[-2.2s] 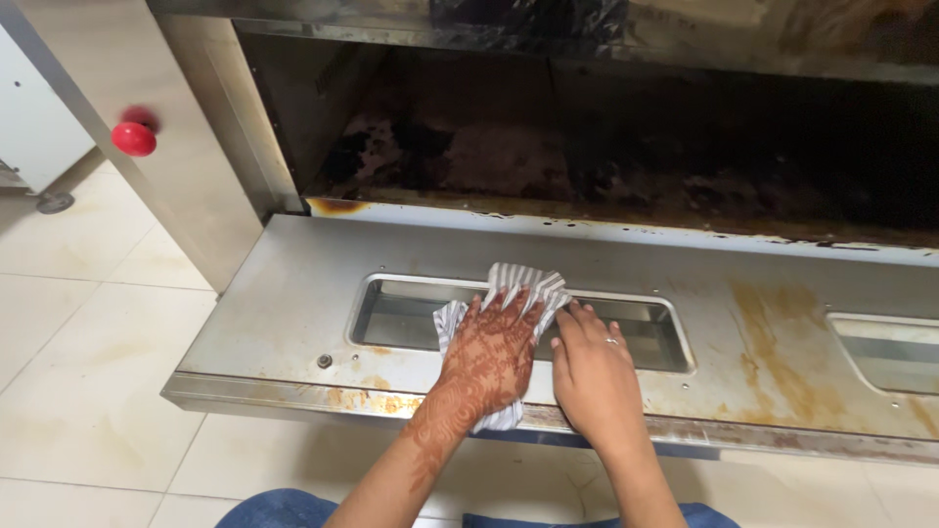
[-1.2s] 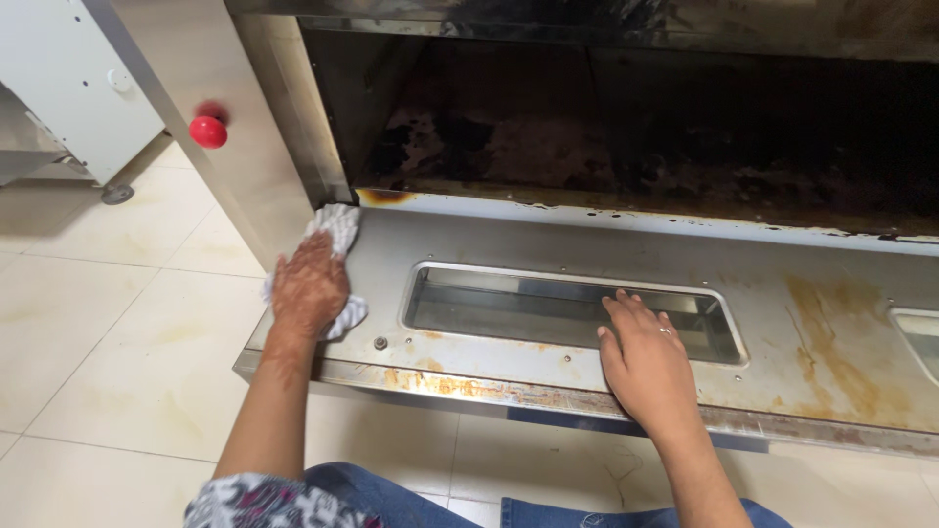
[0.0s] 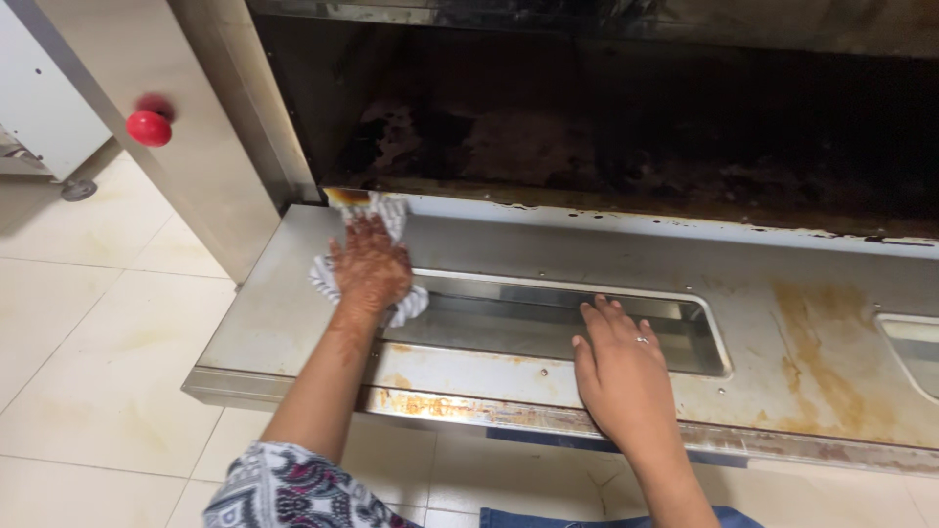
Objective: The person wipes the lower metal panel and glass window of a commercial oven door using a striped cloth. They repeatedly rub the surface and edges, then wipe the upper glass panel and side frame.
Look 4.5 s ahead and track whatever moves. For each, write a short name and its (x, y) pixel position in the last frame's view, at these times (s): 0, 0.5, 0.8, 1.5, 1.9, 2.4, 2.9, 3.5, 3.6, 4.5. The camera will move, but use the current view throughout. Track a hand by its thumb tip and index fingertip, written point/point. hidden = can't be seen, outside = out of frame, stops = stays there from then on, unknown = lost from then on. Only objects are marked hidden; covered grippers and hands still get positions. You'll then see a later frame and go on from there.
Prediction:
striped cloth: (370, 260) (504, 273) (471, 269) (291, 276) (272, 338) (417, 364) (572, 372) (477, 345) (474, 342) (877, 359)
left hand: (399, 247)/(372, 215) (533, 280)/(523, 242) (481, 269)/(490, 236) (307, 266)/(284, 238) (297, 328)/(263, 294) (476, 387)/(421, 340) (624, 354)/(573, 302) (445, 294)/(394, 249) (439, 293)/(393, 255) (477, 319)/(431, 268)
right hand: (581, 341)/(589, 308) (583, 341)/(592, 309) (581, 344)/(588, 310) (581, 347)/(589, 313) (585, 346)/(594, 312) (586, 345)/(596, 310) (631, 341)/(640, 301) (436, 387)/(454, 313) (446, 360)/(448, 298) (834, 337)/(875, 311)

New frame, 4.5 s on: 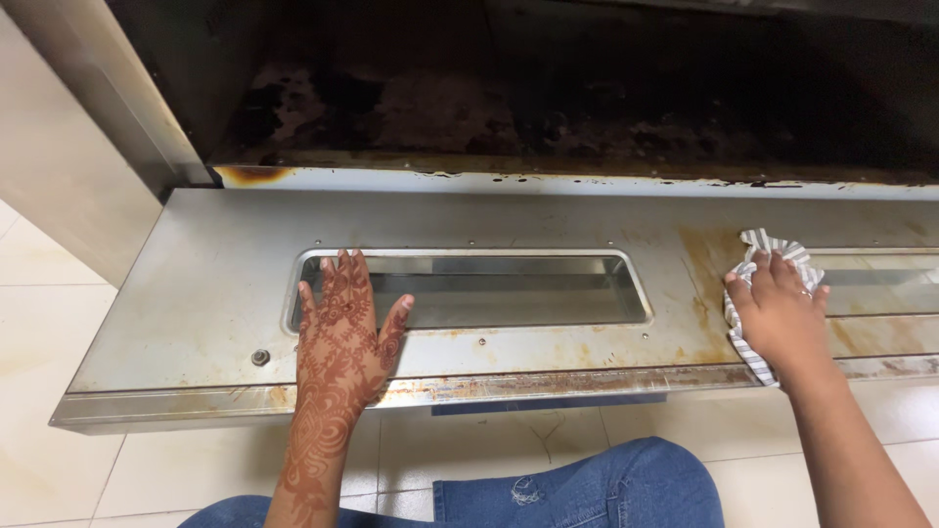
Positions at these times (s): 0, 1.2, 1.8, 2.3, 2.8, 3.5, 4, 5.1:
striped cloth: (766, 296) (700, 235) (846, 286) (741, 315) (574, 312) (828, 331) (723, 339) (371, 361)
left hand: (408, 302)/(350, 252) (409, 311)/(359, 258) (411, 309)/(360, 256) (410, 308)/(358, 256) (407, 309)/(356, 257) (404, 308)/(353, 258) (409, 308)/(357, 256) (291, 372)/(272, 327)
right hand: (733, 281)/(762, 254) (673, 218)/(686, 192) (820, 269)/(850, 254) (694, 308)/(741, 268) (549, 336)/(549, 286) (838, 365)/(823, 328) (701, 375)/(716, 348) (363, 427)/(360, 383)

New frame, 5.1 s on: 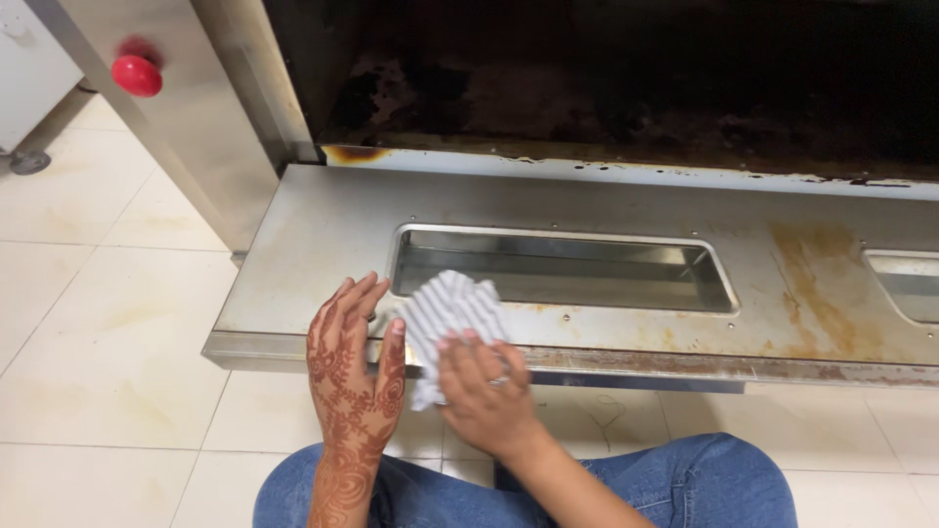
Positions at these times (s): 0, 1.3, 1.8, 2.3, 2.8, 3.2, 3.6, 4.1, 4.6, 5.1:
striped cloth: (453, 326) (435, 314) (339, 314) (237, 320) (231, 337) (240, 314) (265, 260) (247, 320) (274, 258) (248, 31)
left hand: (397, 322)/(381, 283) (551, 353)/(512, 283) (403, 365)/(384, 316) (283, 317)/(255, 278) (298, 335)/(227, 304) (289, 245)/(232, 235) (296, 197)/(252, 180) (280, 255)/(231, 236) (225, 238)/(199, 193) (131, 68)/(119, 38)
right hand: (443, 385)/(445, 344) (569, 293)/(577, 266) (539, 307)/(561, 273) (531, 311)/(563, 273) (520, 331)/(558, 287) (516, 334)/(557, 287) (516, 337)/(553, 289) (521, 338)/(560, 292) (392, 289)/(385, 242) (255, 51)/outside

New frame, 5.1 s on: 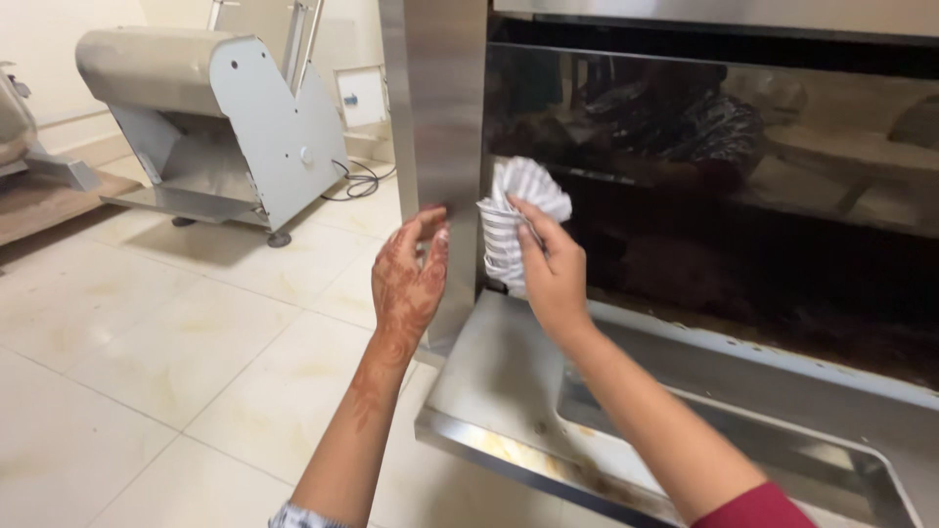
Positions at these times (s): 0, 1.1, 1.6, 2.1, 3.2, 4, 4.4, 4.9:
striped cloth: (516, 220) (415, 110) (439, 71) (456, 214) (434, 212) (426, 214) (448, 217) (468, 262)
left hand: (448, 234)/(442, 214) (485, 193)/(395, 146) (418, 176)/(350, 156) (401, 243)/(353, 237) (393, 250)/(368, 238) stops
right hand: (517, 232)/(510, 202) (419, 143)/(390, 109) (408, 111)/(421, 51) (460, 236)/(454, 227) (451, 243)/(430, 210) (433, 236)/(431, 208) (435, 241)/(441, 222) (473, 264)/(470, 254)

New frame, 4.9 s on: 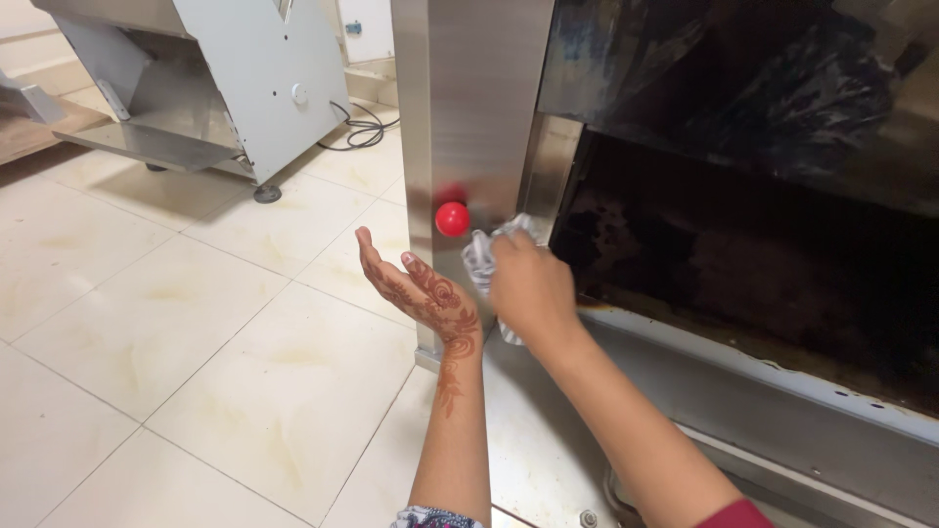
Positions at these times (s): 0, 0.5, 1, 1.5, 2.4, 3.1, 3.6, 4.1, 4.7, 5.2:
striped cloth: (499, 264) (647, 38) (809, 33) outside outside outside outside outside hidden hidden
left hand: (405, 254)/(367, 232) (518, 259)/(459, 215) (628, 286)/(570, 210) (685, 200)/(653, 104) (588, 203)/(552, 123) outside outside outside outside outside
right hand: (506, 266)/(501, 252) (584, 106)/(630, 25) (718, 61)/outside outside outside outside outside outside unknown

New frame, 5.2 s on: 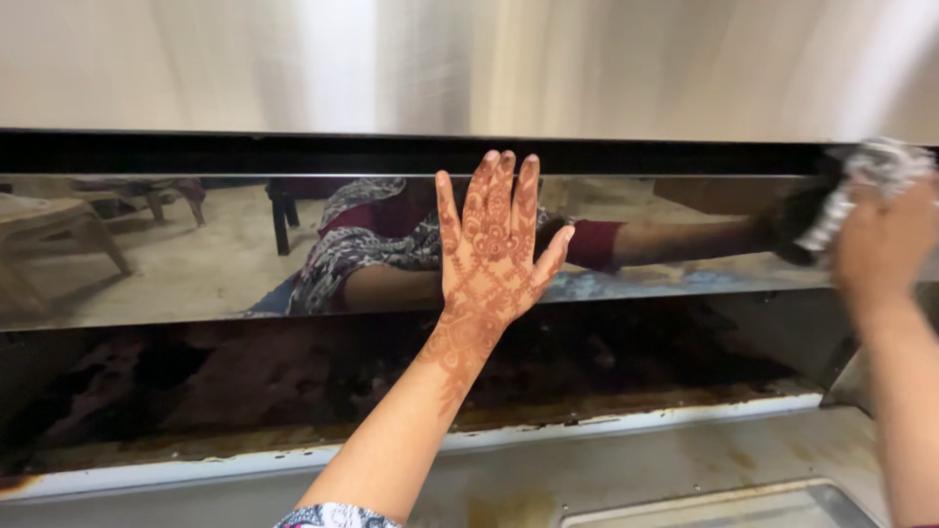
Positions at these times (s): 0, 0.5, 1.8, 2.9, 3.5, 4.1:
striped cloth: (869, 188) (595, 206) (429, 225) (392, 258) (557, 272) (246, 290)
left hand: (568, 229)/(528, 155) (532, 227)/(526, 171) (346, 322)/(335, 262) (6, 261)/outside (30, 265)/outside (61, 277)/(21, 203)
right hand: (851, 174)/(904, 154) (557, 224)/(562, 179) (382, 210)/(381, 173) (373, 280)/(352, 255) (522, 288)/(524, 253) (205, 311)/(197, 292)

